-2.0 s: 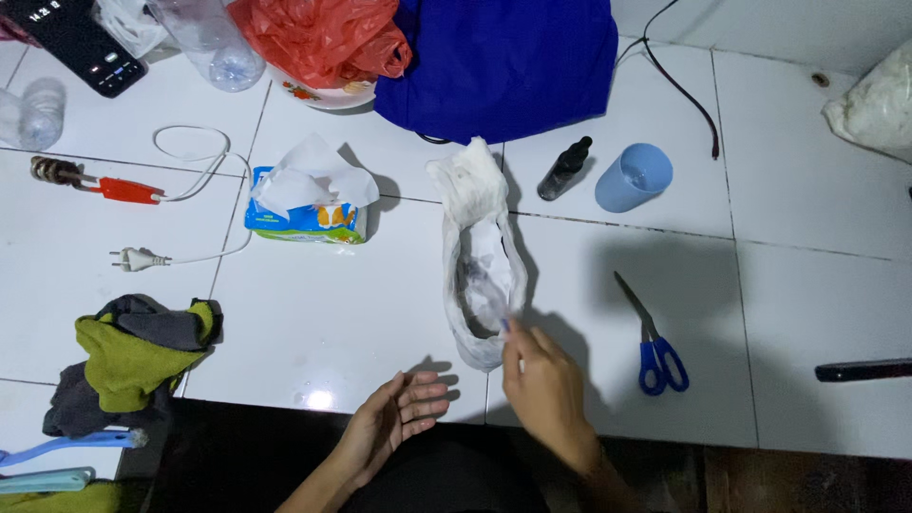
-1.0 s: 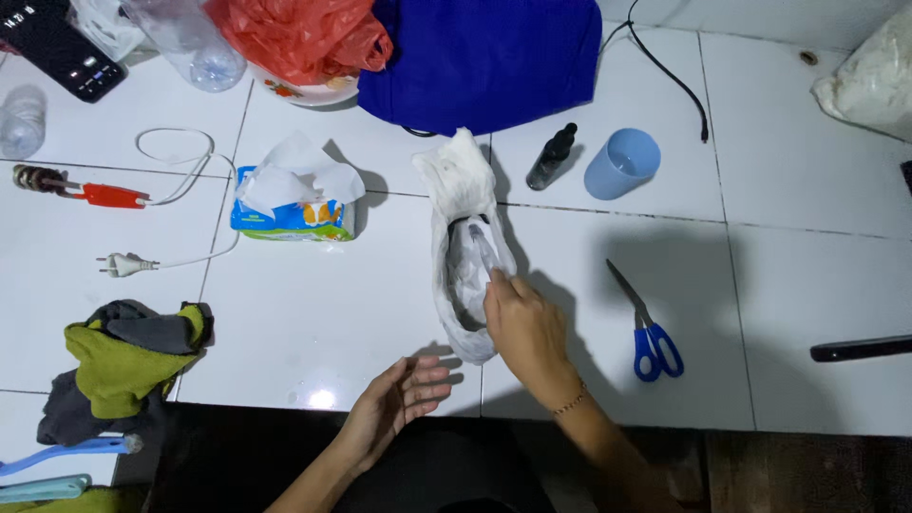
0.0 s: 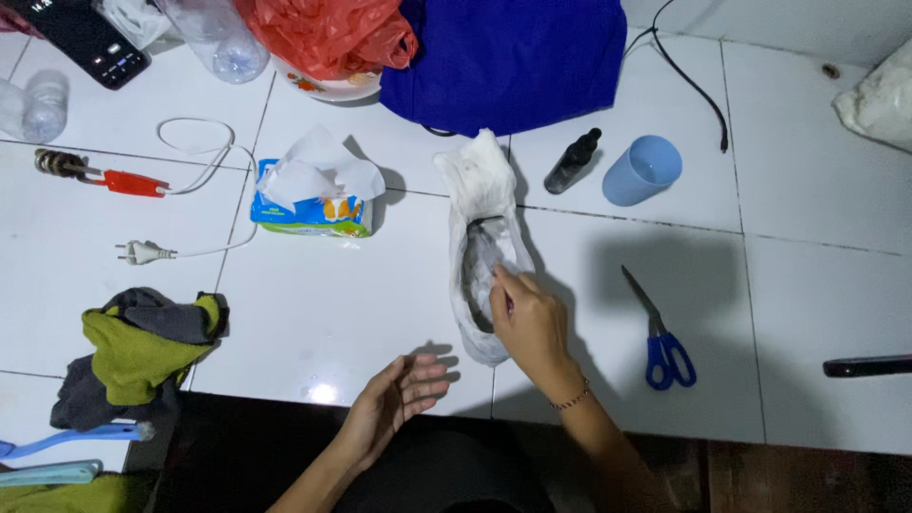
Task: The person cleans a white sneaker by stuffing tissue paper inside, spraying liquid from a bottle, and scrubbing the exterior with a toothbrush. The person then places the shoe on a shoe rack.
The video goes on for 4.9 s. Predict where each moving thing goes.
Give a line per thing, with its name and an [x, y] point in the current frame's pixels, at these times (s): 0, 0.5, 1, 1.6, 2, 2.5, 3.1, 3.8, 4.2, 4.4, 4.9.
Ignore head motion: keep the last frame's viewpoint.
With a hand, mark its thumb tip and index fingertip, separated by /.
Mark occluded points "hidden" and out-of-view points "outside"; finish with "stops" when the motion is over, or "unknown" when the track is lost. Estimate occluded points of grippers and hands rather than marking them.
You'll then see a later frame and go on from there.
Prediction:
blue and white toothbrush: [497, 271] [507, 275] [514, 290] [517, 292] [507, 311] [507, 307] [516, 300] [516, 317] [511, 286] [507, 269] [497, 284]
left hand: [400, 366]/[434, 366] [398, 365]/[434, 369] [393, 368]/[430, 371] [391, 371]/[427, 373] [384, 363]/[420, 365] [388, 355]/[424, 359] [386, 350]/[422, 355] stops
right hand: [497, 291]/[495, 270] [504, 301]/[504, 285] [515, 320]/[516, 299] [517, 325]/[516, 306] [516, 366]/[510, 333] [517, 362]/[511, 329] [540, 353]/[524, 313] [525, 364]/[522, 338] [517, 315]/[515, 294] [525, 307]/[511, 278] [503, 314]/[493, 295]

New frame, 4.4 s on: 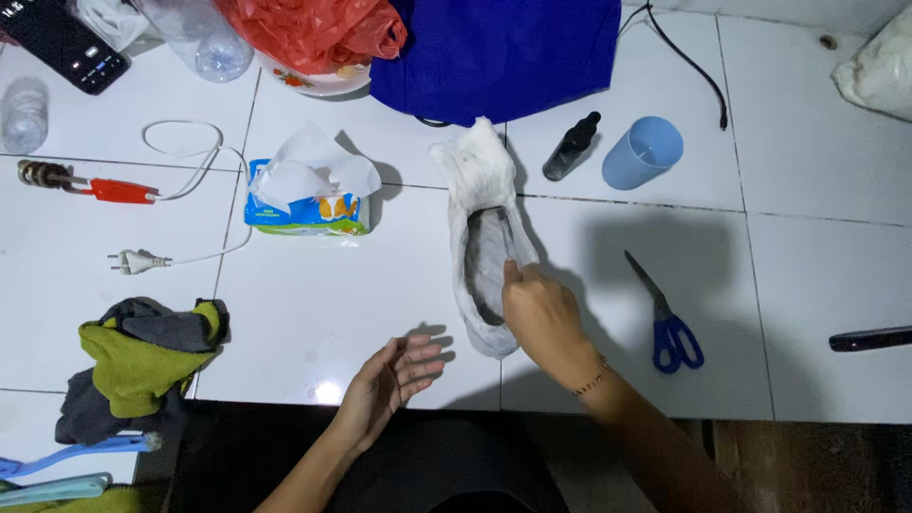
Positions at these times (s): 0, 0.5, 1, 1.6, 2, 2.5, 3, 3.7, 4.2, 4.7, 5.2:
blue and white toothbrush: [510, 258] [501, 275] [657, 275] [613, 269] stops
white tissue sheet: [314, 165] [314, 165] [314, 165] [296, 168] [294, 169] [285, 133] [331, 18] [394, 106] [559, 137] [562, 275] [435, 385]
left hand: [394, 347]/[429, 347] [395, 346]/[431, 346] [299, 227]/[254, 192] [270, 169]/[254, 159] [238, 92]/[246, 112] [279, 90]/[270, 89] [340, 31]/[336, 23] [301, 117]/[313, 66] [380, 160]/[394, 152] [427, 269]/[471, 240] [465, 238]/[472, 178]
right hand: [530, 295]/[514, 267] [509, 305]/[497, 286] [661, 320]/[671, 299] [617, 312]/[654, 288] [610, 299]/[648, 274] [617, 308]/[656, 283] [486, 184]/[504, 106] [443, 110]/[439, 74] [613, 191]/[633, 112] [658, 266]/[649, 256] [636, 255]/[681, 168]

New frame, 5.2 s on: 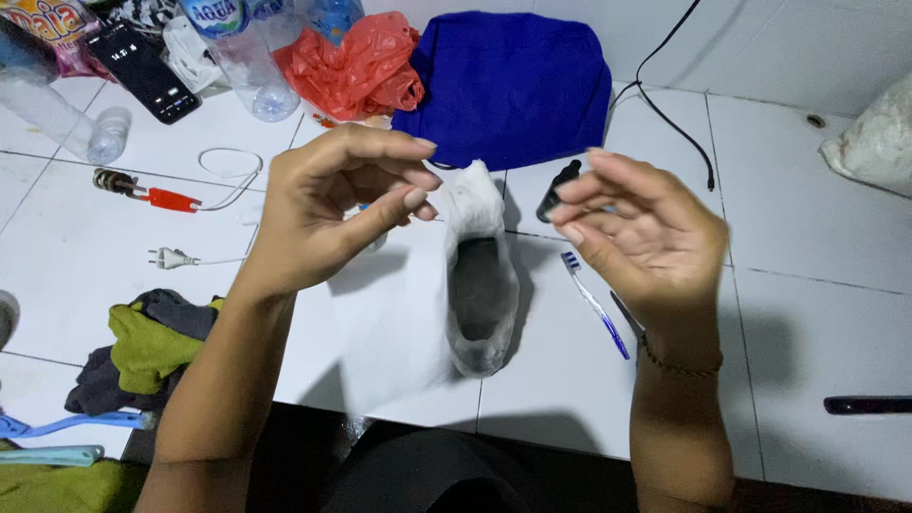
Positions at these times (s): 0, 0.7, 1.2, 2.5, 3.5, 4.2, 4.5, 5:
white tissue sheet: [392, 335] [392, 335] [414, 342] [485, 282] [488, 251] [484, 249] [474, 233] [465, 233]
left hand: [419, 204]/[426, 157] [418, 374]/[414, 350] [416, 387]/[417, 369] [486, 271]/[481, 263] [475, 249]/[467, 241] [488, 244]/[476, 224] [469, 223]/[452, 214] [436, 226]/[428, 230]
right hand: [566, 241]/[591, 166] [495, 374]/[486, 367] [497, 411]/[490, 404] [515, 273]/[521, 237] [494, 257]/[500, 226] [471, 296]/[473, 295] [457, 258]/[466, 252] [464, 267]/[466, 268]

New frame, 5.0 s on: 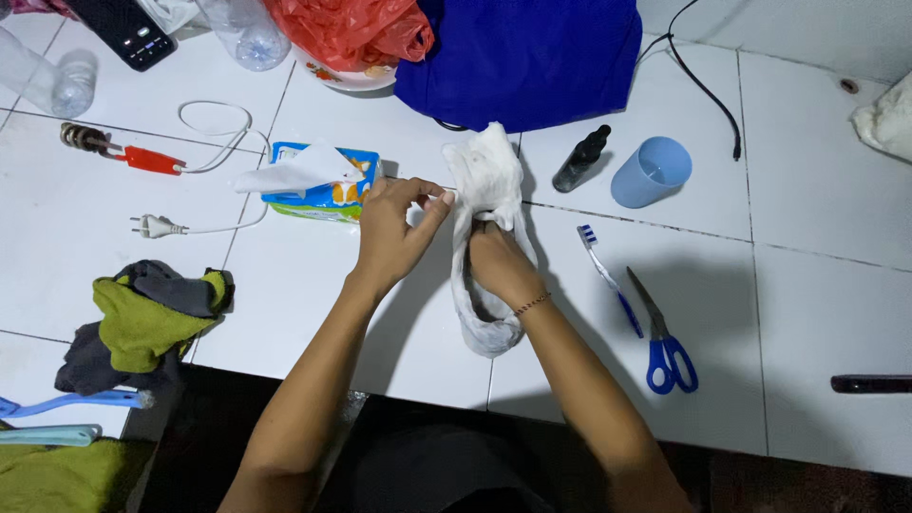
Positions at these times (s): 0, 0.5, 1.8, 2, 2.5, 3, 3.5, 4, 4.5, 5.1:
blue and white toothbrush: [608, 279] [608, 279] [608, 279] [608, 279] [608, 279] [608, 279] [608, 279] [608, 279] [614, 284] [706, 200]
white tissue sheet: [496, 219] [495, 218] [500, 221] [501, 221] [502, 222] [504, 224] [506, 219] [502, 241] stops
left hand: [453, 202]/[442, 205] [438, 212]/[429, 217] [419, 222]/[416, 224] [414, 223]/[409, 225] [418, 223]/[413, 224] [409, 224]/[407, 226] [409, 231]/[406, 228] [408, 229]/[404, 228] [486, 271]/[484, 258] [494, 274]/[484, 252]
right hand: [477, 243]/[478, 244] [475, 257]/[483, 237] [472, 260]/[472, 224] [465, 260]/[475, 224] [446, 257]/[466, 230] [457, 261]/[470, 231] [448, 246]/[463, 225] [527, 281]/[501, 259] [621, 321]/[630, 317] [738, 200]/[732, 230]

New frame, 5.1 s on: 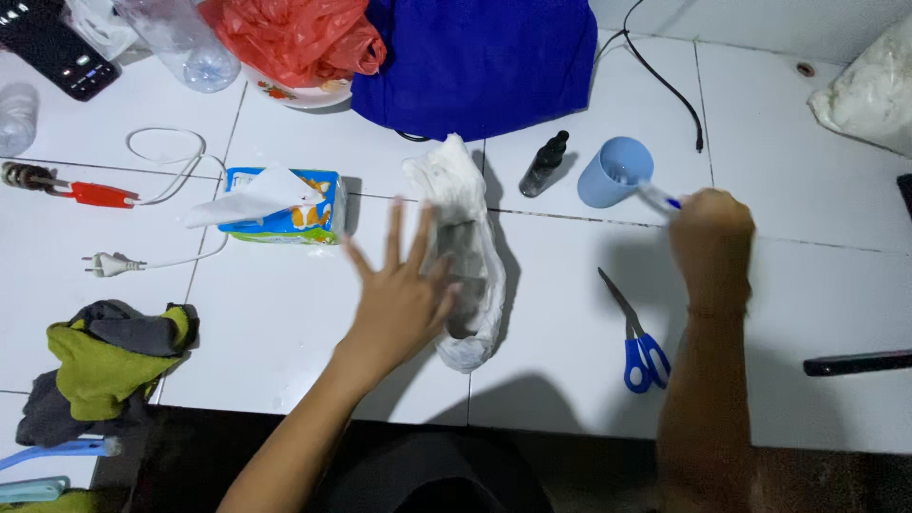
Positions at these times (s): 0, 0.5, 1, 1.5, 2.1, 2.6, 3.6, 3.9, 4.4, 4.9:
blue and white toothbrush: [667, 201] [665, 181] [480, 300] [474, 299] [485, 310] [466, 297] [481, 301] [461, 273] [478, 277] [482, 281]
left hand: [458, 294]/[448, 272] [343, 359]/[342, 334] [349, 358]/[349, 332] [338, 370]/[333, 343] [335, 365]/[329, 337] [333, 364]/[327, 336] [340, 359]/[333, 332] [339, 367]/[333, 338] [334, 367]/[327, 340] [333, 369]/[324, 340]
right hand: [697, 200]/[693, 231] [695, 192]/[692, 205] [497, 324]/[497, 309] [491, 334]/[500, 314] [492, 347]/[503, 326] [472, 311]/[480, 302] [480, 336]/[485, 316] [453, 288]/[461, 275] [478, 289]/[482, 294] [486, 301]/[487, 292]

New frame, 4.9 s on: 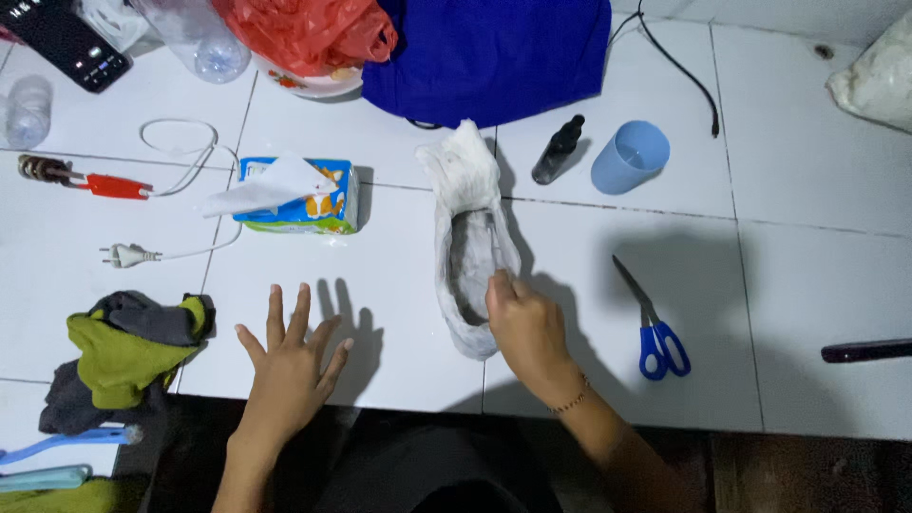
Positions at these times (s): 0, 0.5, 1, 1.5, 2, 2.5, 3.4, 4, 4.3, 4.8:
blue and white toothbrush: [499, 265] [486, 287] [506, 307] [723, 287] [591, 299] [559, 239] stops
small black spray bottle: [557, 150] [557, 150] [557, 150] [557, 150] [557, 150] [557, 150] [533, 240] [505, 253] [509, 258] [514, 286]
left hand: [347, 356]/[337, 327] [348, 354]/[338, 327] [359, 352]/[351, 321] [380, 324]/[372, 284] [428, 183]/[415, 169] [380, 232]/[375, 221] [362, 282]/[368, 269] [333, 292]/[338, 280] [324, 288]/[330, 275] [319, 294]/[324, 281]
right hand: [500, 288]/[501, 279] [481, 307]/[486, 299] [498, 337]/[504, 336] [732, 332]/[726, 316] [579, 331]/[582, 323] [577, 217]/[602, 195] [523, 269]/[529, 187] [494, 268]/[486, 217] [496, 282]/[491, 229] [501, 308]/[490, 258]

